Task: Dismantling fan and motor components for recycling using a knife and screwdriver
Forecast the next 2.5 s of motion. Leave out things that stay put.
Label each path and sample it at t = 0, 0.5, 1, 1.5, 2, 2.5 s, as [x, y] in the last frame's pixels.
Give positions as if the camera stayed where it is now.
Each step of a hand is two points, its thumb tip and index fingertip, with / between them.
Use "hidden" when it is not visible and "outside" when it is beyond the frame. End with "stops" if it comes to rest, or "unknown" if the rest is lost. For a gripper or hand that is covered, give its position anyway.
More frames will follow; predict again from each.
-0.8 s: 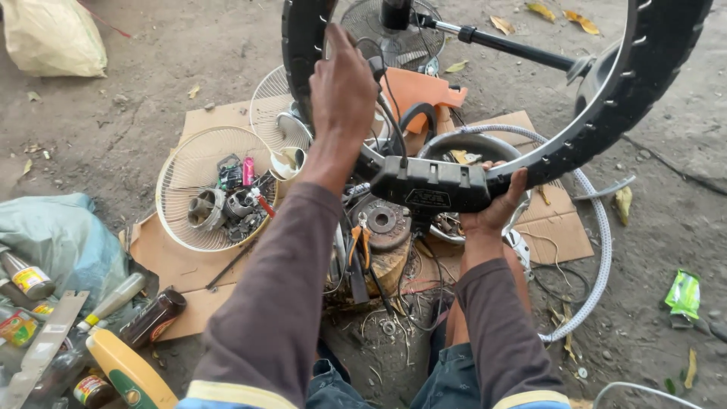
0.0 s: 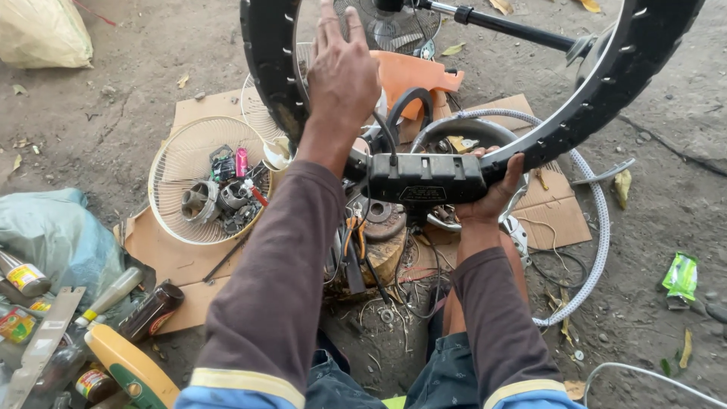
black ring-shaped housing with control box and power cord: [427, 180] [438, 167] [433, 168] [436, 164] [437, 164] [442, 164]
left hand: [373, 56]/[348, 8] [363, 202]/[361, 173] [340, 34]/[361, 22] [335, 161]/[337, 156] [352, 187]/[355, 170] [345, 175]/[346, 183]
right hand: [521, 158]/[496, 153] [540, 160]/[508, 156] [534, 156]/[504, 155] [539, 157]/[508, 155] [542, 160]/[509, 157] [546, 161]/[511, 155]

